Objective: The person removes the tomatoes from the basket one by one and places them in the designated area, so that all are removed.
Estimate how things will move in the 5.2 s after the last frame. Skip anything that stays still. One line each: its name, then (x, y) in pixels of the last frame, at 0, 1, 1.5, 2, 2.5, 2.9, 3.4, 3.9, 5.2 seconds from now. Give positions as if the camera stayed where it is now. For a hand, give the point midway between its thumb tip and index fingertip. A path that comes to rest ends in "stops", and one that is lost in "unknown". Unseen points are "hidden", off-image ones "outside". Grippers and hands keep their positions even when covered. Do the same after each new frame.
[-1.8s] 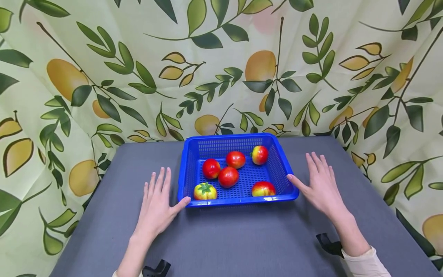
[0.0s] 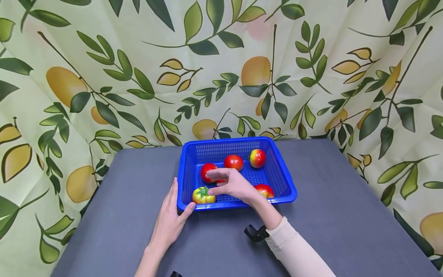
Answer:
yellow-red tomato with green stem: (204, 197) (204, 197) (204, 197) (203, 197) (202, 198) (203, 197) (203, 196) (205, 194) (223, 178)
right hand: (209, 183) (207, 193) (206, 195) (205, 196) (206, 197) (207, 197) (206, 196) (206, 194) (228, 178)

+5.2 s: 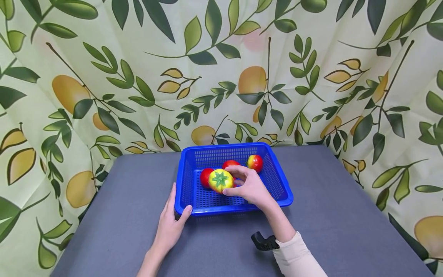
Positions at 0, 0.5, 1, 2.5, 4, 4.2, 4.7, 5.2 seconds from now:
yellow-red tomato with green stem: (221, 181) (241, 177) (257, 169) (294, 170) stops
right hand: (225, 182) (246, 178) (265, 171) (303, 168) (304, 168) (305, 167) (309, 165) (311, 163)

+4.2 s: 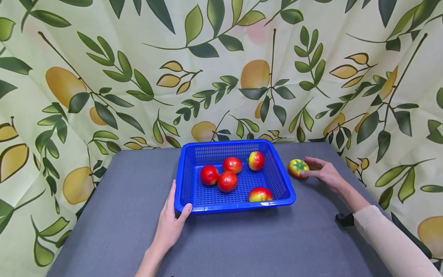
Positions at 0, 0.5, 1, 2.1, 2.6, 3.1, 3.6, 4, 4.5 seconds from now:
right hand: (308, 165) (312, 163) (315, 161) (276, 180) (263, 186) (257, 190) (253, 191) stops

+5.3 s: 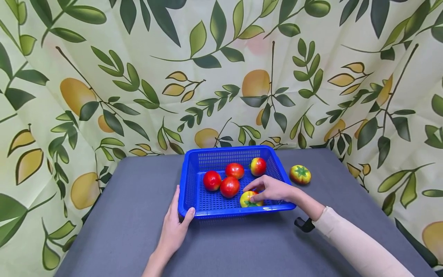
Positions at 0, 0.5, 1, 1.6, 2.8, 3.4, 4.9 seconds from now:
yellow-red tomato with green stem: (251, 200) (249, 200) (247, 200) (246, 198) (261, 186) (276, 184) (324, 174)
right hand: (249, 197) (248, 198) (248, 200) (247, 197) (265, 184) (281, 183) (331, 171)

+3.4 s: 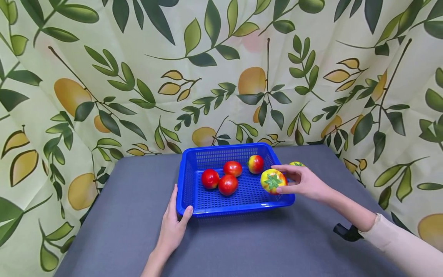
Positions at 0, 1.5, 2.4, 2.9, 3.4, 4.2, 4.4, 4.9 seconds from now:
yellow-red tomato with green stem: (273, 182) (321, 171) (317, 168) stops
right hand: (278, 180) (328, 167) (324, 166) stops

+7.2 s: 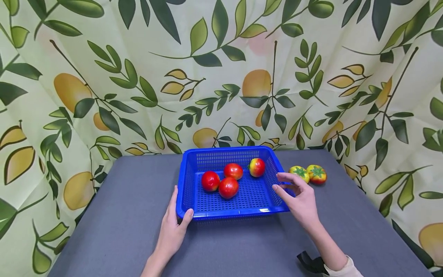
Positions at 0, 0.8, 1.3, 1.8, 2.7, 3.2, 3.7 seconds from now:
right hand: (279, 181) (234, 177) (231, 181) (229, 184) (229, 191) (229, 196) (228, 194)

